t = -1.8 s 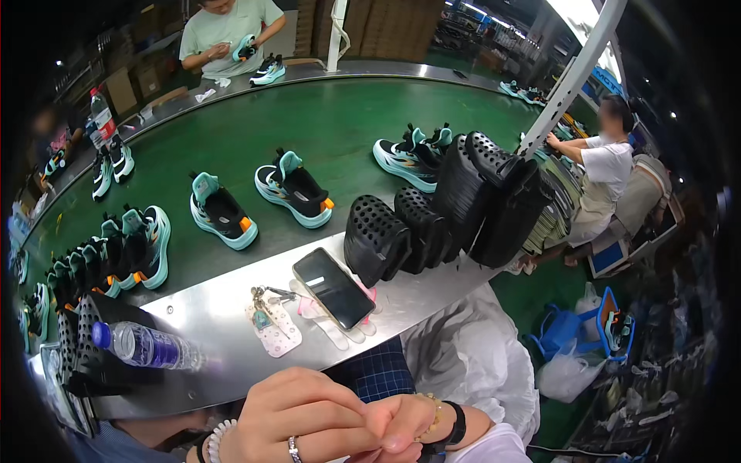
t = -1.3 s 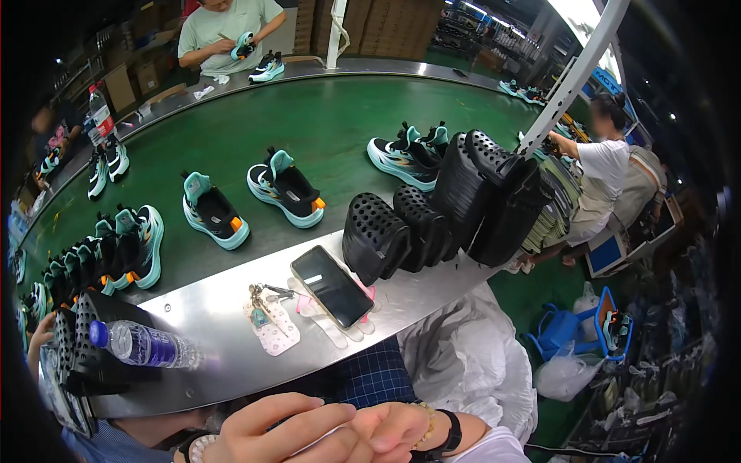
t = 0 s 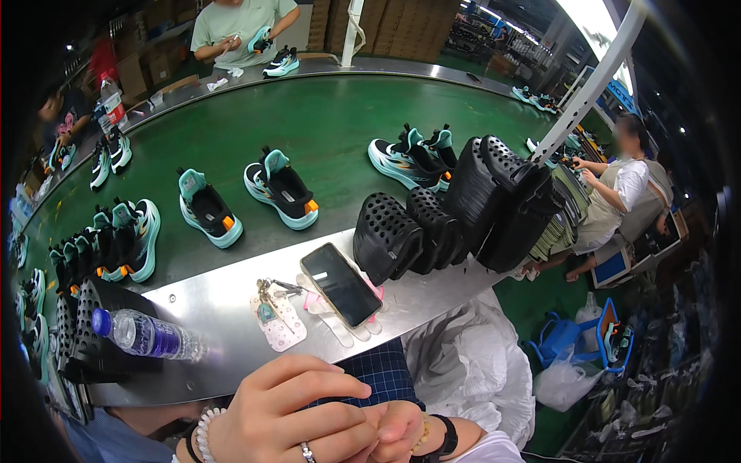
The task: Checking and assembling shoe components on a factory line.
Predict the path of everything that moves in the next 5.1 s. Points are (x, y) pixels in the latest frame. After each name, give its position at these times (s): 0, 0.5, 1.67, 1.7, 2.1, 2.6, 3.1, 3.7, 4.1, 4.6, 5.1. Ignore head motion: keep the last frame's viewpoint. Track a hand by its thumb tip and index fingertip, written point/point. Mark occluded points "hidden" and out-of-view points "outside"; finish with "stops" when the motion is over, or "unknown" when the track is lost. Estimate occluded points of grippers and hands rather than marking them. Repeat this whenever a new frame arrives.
black and mint sneaker: (210, 210) (210, 210) (210, 210) (210, 210) (210, 210) (210, 210) (210, 210) (210, 210) (210, 210) (185, 204) (307, 176)
black and mint sneaker: (280, 192) (280, 192) (280, 192) (280, 192) (280, 192) (280, 192) (280, 192) (280, 192) (280, 192) (280, 192) (394, 163)
left hand: (371, 434)/(371, 434) (369, 423)/(369, 422) (372, 430)/(356, 454) (372, 429)/(358, 452) (383, 410)/(374, 428) (405, 395)/(396, 415) (414, 394)/(398, 410) (417, 362)/(413, 375) (416, 319)/(409, 310) (205, 204)/(189, 194) (325, 202)/(314, 178)
right hand: (387, 427)/(410, 433) (372, 420)/(407, 433) (377, 421)/(422, 397) (378, 419)/(423, 395) (385, 402)/(433, 378) (402, 387)/(454, 367) (411, 375)/(450, 350) (416, 355)/(452, 336) (452, 273)/(450, 282) (478, 269)/(485, 263) (471, 229)/(478, 228)

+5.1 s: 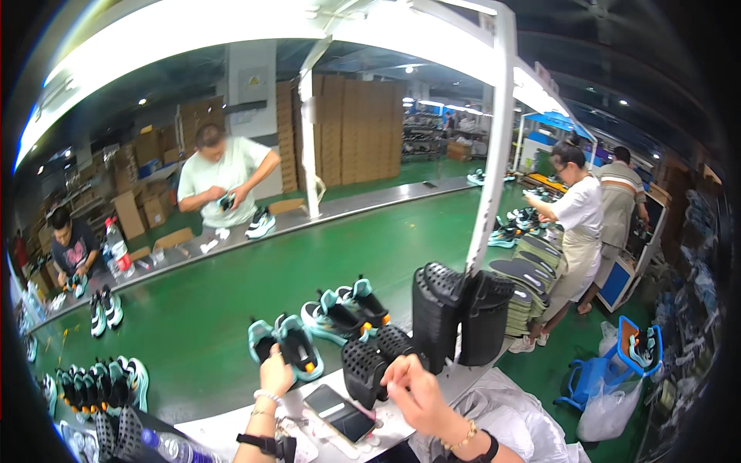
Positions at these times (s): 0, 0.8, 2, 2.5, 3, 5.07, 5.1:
black and mint sneaker: (265, 347) (257, 356) (244, 356) (242, 360) (233, 362) (208, 363) (208, 363)
black and mint sneaker: (298, 346) (278, 351) (270, 354) (241, 351) stops
black and mint sneaker: (333, 319) (333, 319) (333, 319) (333, 319) (333, 319) (281, 340) (281, 341)
black perforated shoe insert: hidden hidden (394, 346) (352, 327) (268, 361) hidden hidden
left hand: (288, 366)/(275, 346) (284, 381)/(278, 373) (298, 387)/(285, 369) (296, 380)/(288, 370) (296, 383)/(290, 377) (309, 376)/(301, 367) (310, 376)/(302, 368)
right hand: (389, 383)/(396, 380) (316, 373)/(356, 366) (399, 336)/(412, 315) (362, 346)/(379, 325) (286, 355)/(290, 355) (294, 341)/(296, 344) (294, 342)/(296, 343)

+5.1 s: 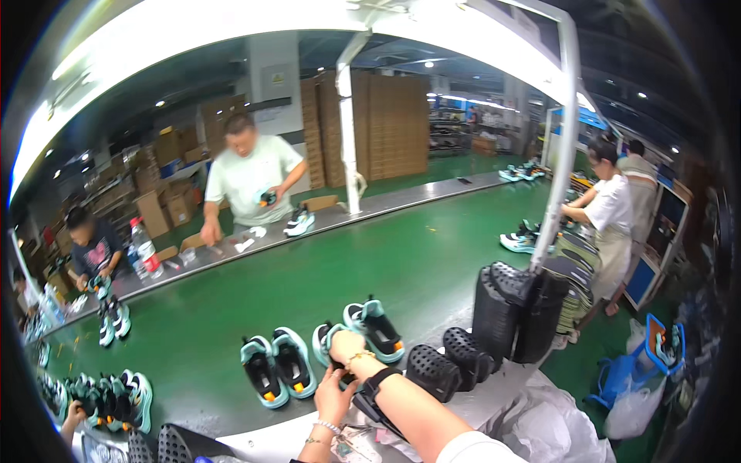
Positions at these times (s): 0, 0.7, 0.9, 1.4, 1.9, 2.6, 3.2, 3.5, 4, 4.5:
black and mint sneaker: (326, 347) (315, 369) stops
black and mint sneaker: (375, 330) (371, 335) (357, 347) (336, 347) (334, 345) (345, 371) stops
black perforated shoe insert: (462, 350) (458, 352) (459, 333) (341, 342) hidden hidden hidden hidden hidden hidden
left hand: (355, 383)/(345, 373) (378, 356)/(369, 343) (359, 368)/(352, 357) (358, 373)/(345, 364) (349, 378)/(341, 366) outside outside outside outside outside
right hand: (335, 345)/(337, 347) (461, 369)/(475, 348) (467, 351)/(483, 330) (339, 349)/(349, 343) (335, 352)/(343, 347) outside/(448, 462) outside outside outside outside

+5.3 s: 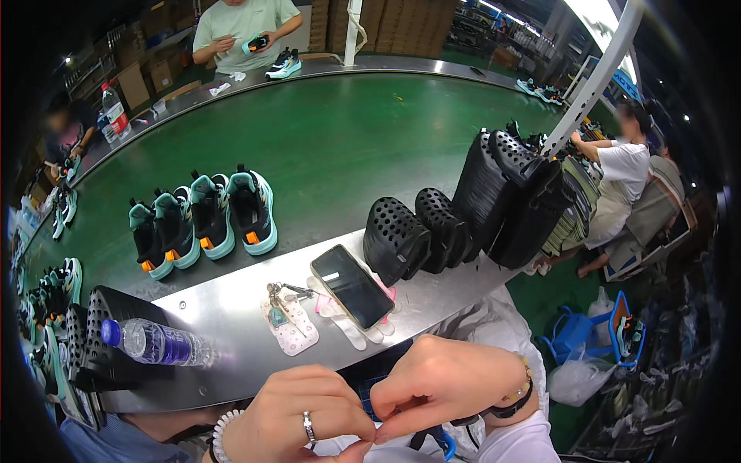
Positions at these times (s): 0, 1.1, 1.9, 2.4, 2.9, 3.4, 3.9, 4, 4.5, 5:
left hand: (365, 437)/(369, 434) (390, 446)/(397, 441) (378, 425)/(379, 430) (371, 429)/(372, 428) (383, 431)/(385, 433) (372, 424)/(376, 430) (385, 434)/(382, 431) (384, 430)/(383, 429) (392, 434)/(396, 426) (402, 439)/(411, 434)
right hand: (384, 437)/(395, 418) (414, 446)/(435, 447) (377, 422)/(412, 441) (399, 427)/(426, 437) (403, 423)/(431, 441) (392, 432)/(424, 448) (392, 435)/(425, 443) (400, 427)/(417, 444) (404, 440)/(435, 403) (417, 446)/(440, 407)

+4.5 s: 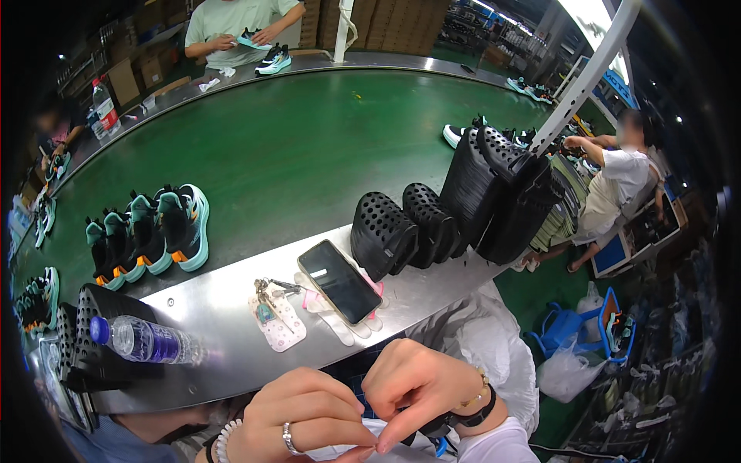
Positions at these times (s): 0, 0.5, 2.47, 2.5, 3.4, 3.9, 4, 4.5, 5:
left hand: (366, 444)/(369, 438) (377, 449)/(384, 446) (354, 438)/(361, 440) (353, 438)/(359, 439) (367, 438)/(369, 432) (365, 432)/(369, 429) (365, 430)/(369, 428) (359, 425)/(369, 424) (362, 420)/(367, 418)
right hand: (379, 450)/(411, 413) (392, 456)/(417, 417) (357, 441)/(409, 447) (354, 441)/(405, 447) (377, 436)/(414, 437) (381, 439)/(419, 441) (385, 441)/(420, 440) (379, 430)/(417, 438) (378, 424)/(418, 435)

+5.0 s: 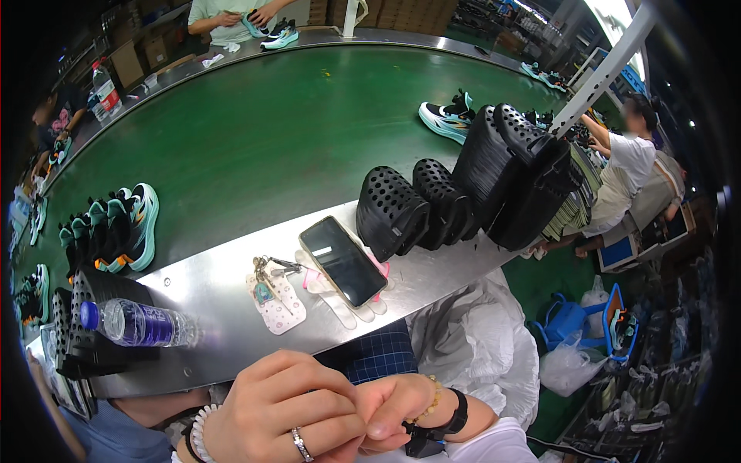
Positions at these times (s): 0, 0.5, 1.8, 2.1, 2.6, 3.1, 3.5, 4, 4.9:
left hand: (353, 424)/(357, 425) (341, 422)/(347, 424) (348, 425)/(347, 422) (341, 422)/(340, 420) (328, 421)/(330, 416) unknown
right hand: (369, 430)/(412, 439) (351, 427)/(397, 437) (358, 423)/(401, 432) (341, 420)/(386, 427) (324, 412)/(368, 425) (360, 349)/(364, 335) (369, 347)/(382, 339) (349, 344)/(362, 335) (409, 307)/(416, 301)

